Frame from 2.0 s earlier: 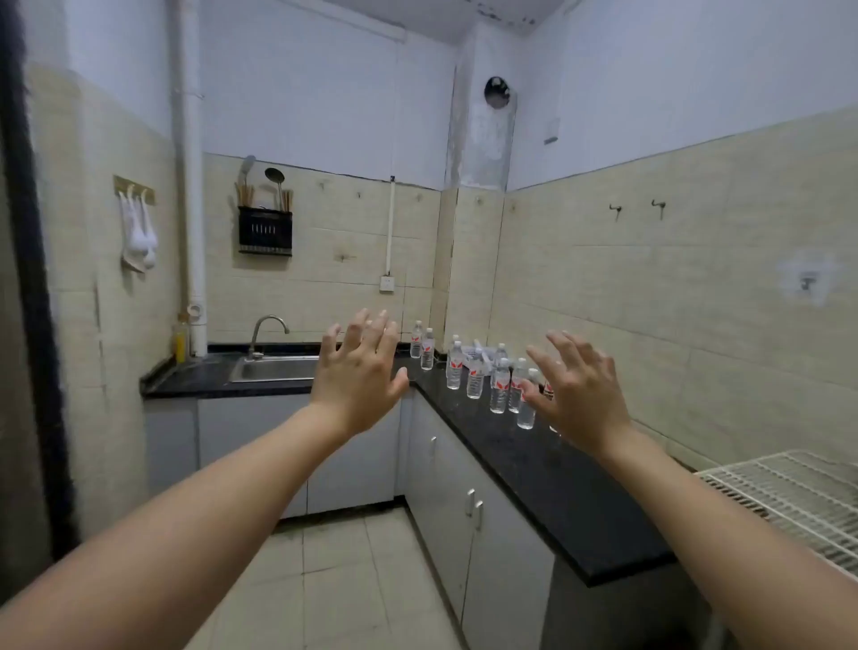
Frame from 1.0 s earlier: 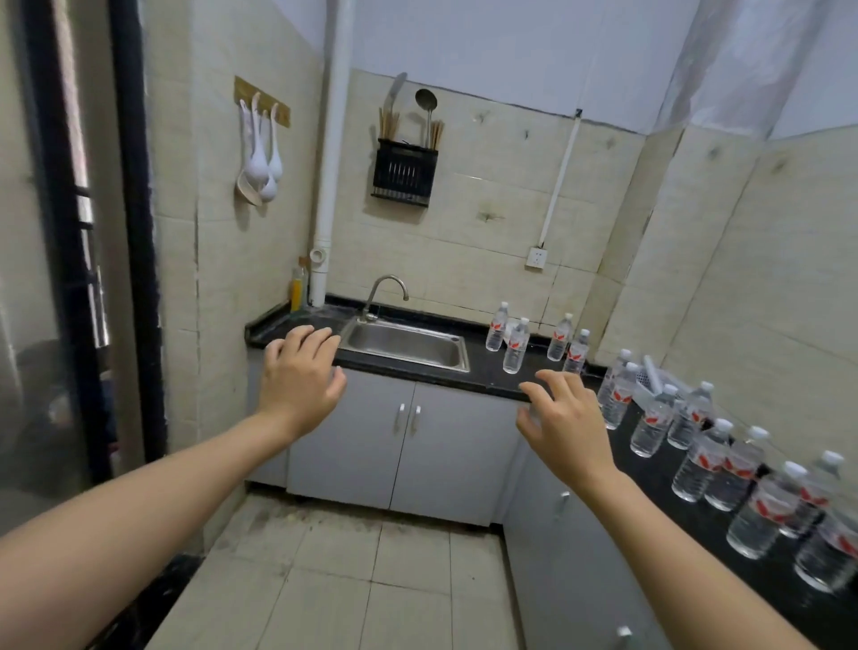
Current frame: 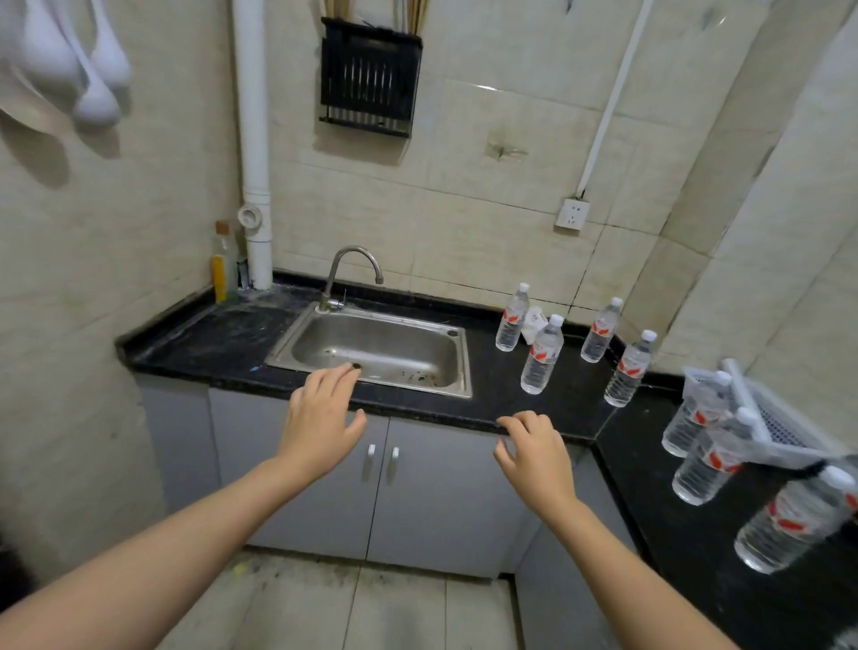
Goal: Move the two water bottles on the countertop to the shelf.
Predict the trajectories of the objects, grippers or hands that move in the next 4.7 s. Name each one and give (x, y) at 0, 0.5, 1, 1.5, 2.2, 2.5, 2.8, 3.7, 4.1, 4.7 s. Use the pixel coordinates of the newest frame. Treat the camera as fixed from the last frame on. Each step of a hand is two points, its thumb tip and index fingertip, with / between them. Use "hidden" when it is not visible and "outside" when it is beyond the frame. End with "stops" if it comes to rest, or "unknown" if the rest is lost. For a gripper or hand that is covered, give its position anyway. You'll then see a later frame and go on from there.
clear water bottle with red label: (512, 318) (512, 318) (512, 318) (512, 318) (512, 318) (512, 321) (512, 328) (573, 405) (633, 526) outside
clear water bottle with red label: (542, 355) (542, 355) (542, 355) (542, 355) (550, 352) (548, 348) (549, 351) (601, 468) outside outside
left hand: (360, 405)/(355, 365) (397, 330)/(394, 308) (456, 362)/(458, 352) (490, 343)/(483, 328) (514, 328)/(493, 306) (518, 331)/(507, 313) (519, 337)/(510, 327) (567, 420)/(572, 406) (619, 558)/(632, 528) outside
right hand: (504, 452)/(503, 434) (497, 371)/(503, 359) (507, 399)/(518, 391) (530, 362)/(544, 352) (535, 346)/(573, 344) (533, 344)/(561, 342) (533, 345)/(559, 347) (582, 451)/(619, 466) (633, 616)/outside unknown

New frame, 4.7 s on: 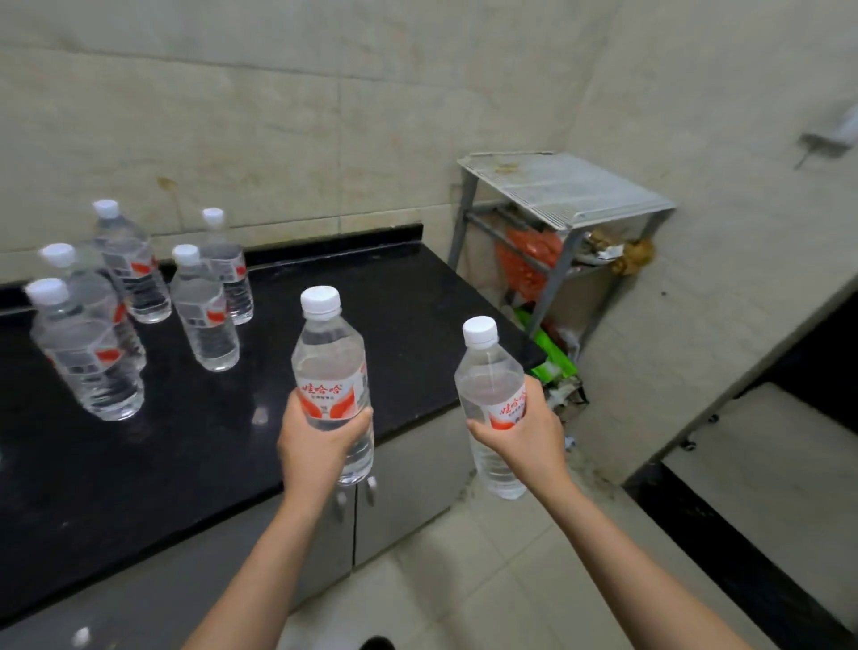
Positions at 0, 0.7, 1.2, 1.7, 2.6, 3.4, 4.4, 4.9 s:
clear water bottle with red label: (332, 389) (556, 320) (588, 263) (577, 166) (509, 160) (512, 132) (529, 141) (529, 141)
clear water bottle with red label: (493, 407) (710, 359) (770, 292) (746, 178) (607, 125) (590, 118) (602, 113) hidden
left hand: (371, 413)/(333, 386) (606, 331)/(578, 306) (665, 271)/(633, 246) (650, 161)/(633, 147) (577, 146)/(570, 132) (577, 120)/(557, 114) (568, 144)/(540, 130) (535, 197)/(515, 192)
right hand: (465, 423)/(500, 385) (679, 363)/(708, 347) (737, 300)/(764, 281) (720, 187)/(746, 170) (599, 121)/(608, 119) (579, 123)/(593, 115) (599, 151)/(593, 154) (543, 180)/(529, 184)

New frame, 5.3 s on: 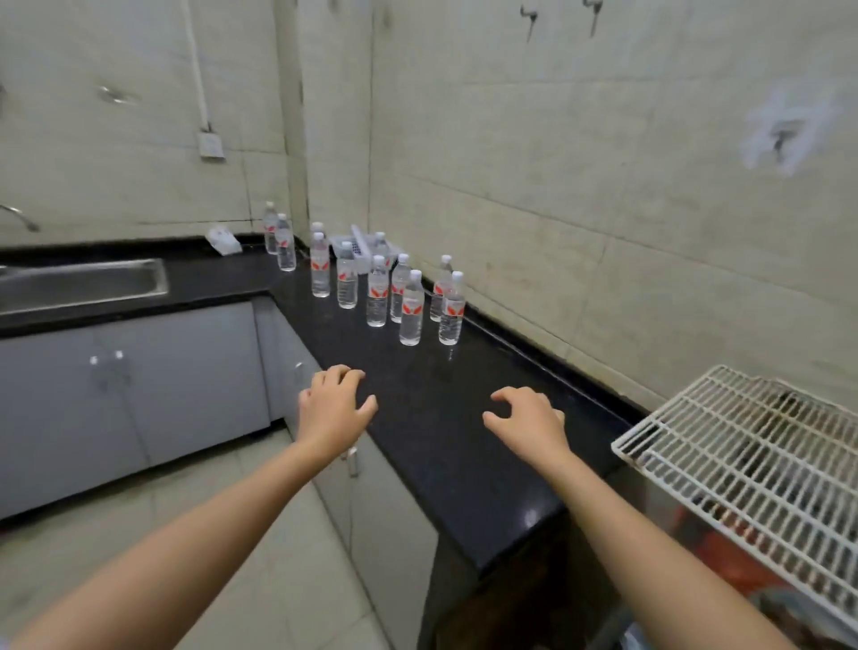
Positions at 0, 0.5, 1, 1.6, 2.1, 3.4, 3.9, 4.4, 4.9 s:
left hand: (370, 391)/(359, 367) (45, 438)/(31, 413) outside (31, 319)/(17, 309) (140, 283)/(139, 277) (240, 253)/(236, 252) (253, 247)/(246, 240) (277, 232)/(265, 221) (270, 237)/(263, 227)
right hand: (485, 409)/(491, 392) (208, 439)/(225, 413) (113, 375)/(130, 363) (126, 325)/(132, 311) (199, 301)/(215, 293) (267, 249)/(286, 238) (273, 239)/(300, 230) stops

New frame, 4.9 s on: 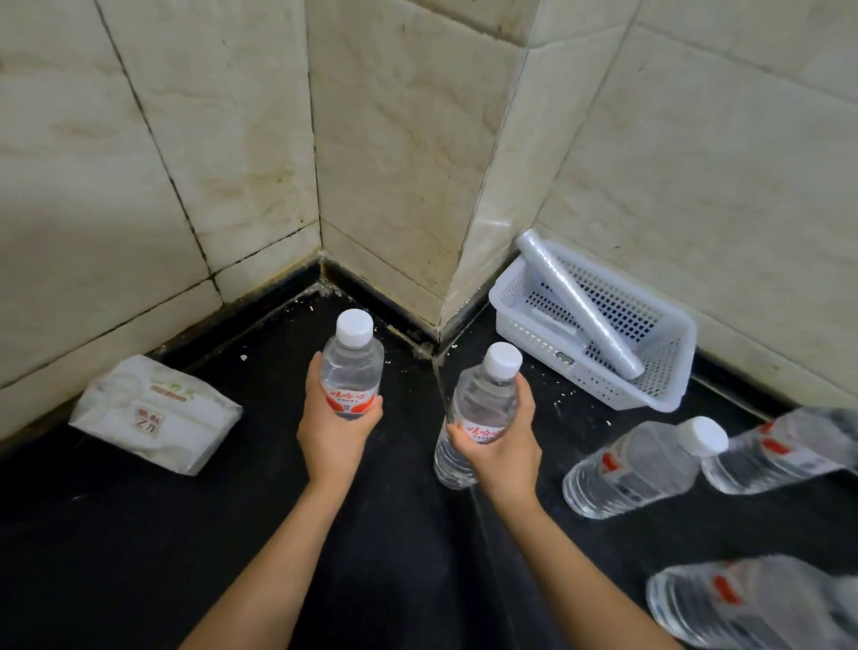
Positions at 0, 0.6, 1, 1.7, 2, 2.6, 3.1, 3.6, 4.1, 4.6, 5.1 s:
clear water bottle with red label: (350, 385) outside outside hidden hidden hidden hidden hidden hidden hidden hidden
clear water bottle with red label: (479, 417) outside hidden hidden hidden hidden hidden hidden hidden hidden hidden
left hand: (382, 400)/(325, 351) outside outside unknown
right hand: (447, 433)/(504, 370) outside unknown

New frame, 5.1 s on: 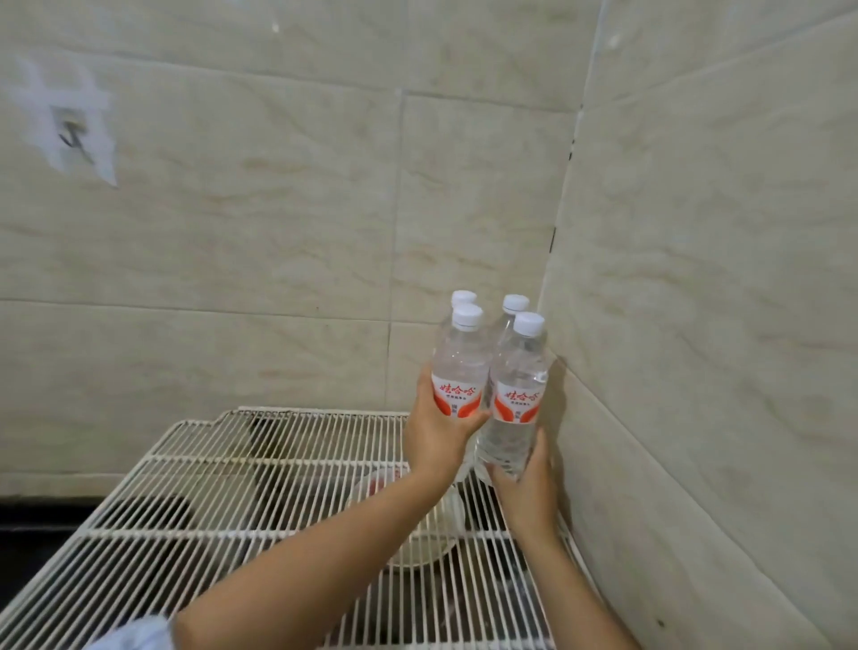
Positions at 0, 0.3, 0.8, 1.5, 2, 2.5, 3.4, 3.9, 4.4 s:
left hand: (495, 408)/(446, 369) (510, 413)/(450, 364) (325, 418)/(285, 378) unknown
right hand: (486, 456)/(531, 420) (490, 456)/(530, 417) (426, 457)/(443, 413) outside unknown

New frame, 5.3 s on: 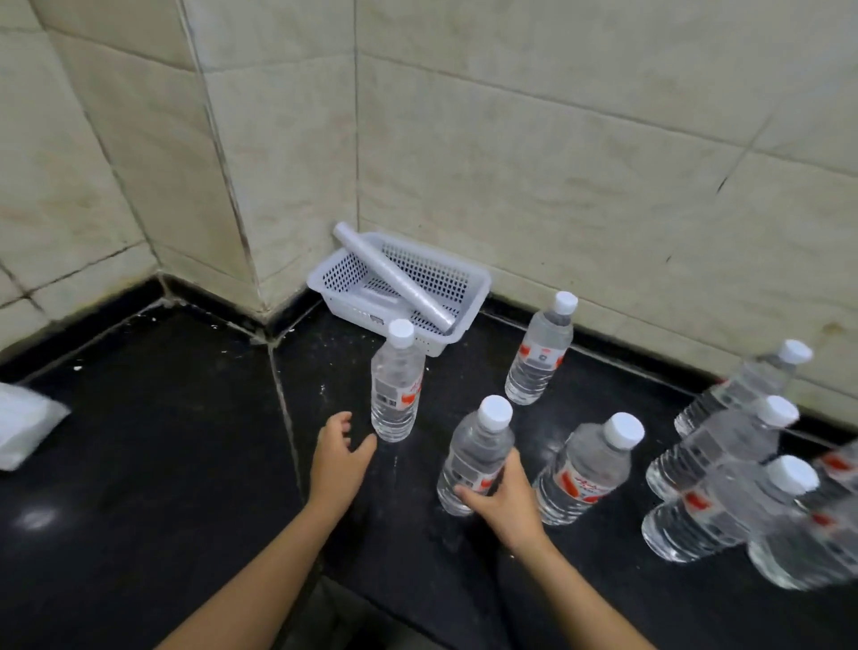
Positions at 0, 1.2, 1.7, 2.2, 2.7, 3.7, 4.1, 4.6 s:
clear water bottle with red label: (395, 382) (384, 424) outside outside outside hidden hidden hidden
clear water bottle with red label: (475, 457) (465, 467) outside hidden hidden hidden hidden hidden
left hand: (375, 437)/(352, 413) (399, 466)/(392, 419) outside/(598, 635) outside unknown
right hand: (459, 498)/(476, 450) (437, 486)/(478, 463) outside unknown

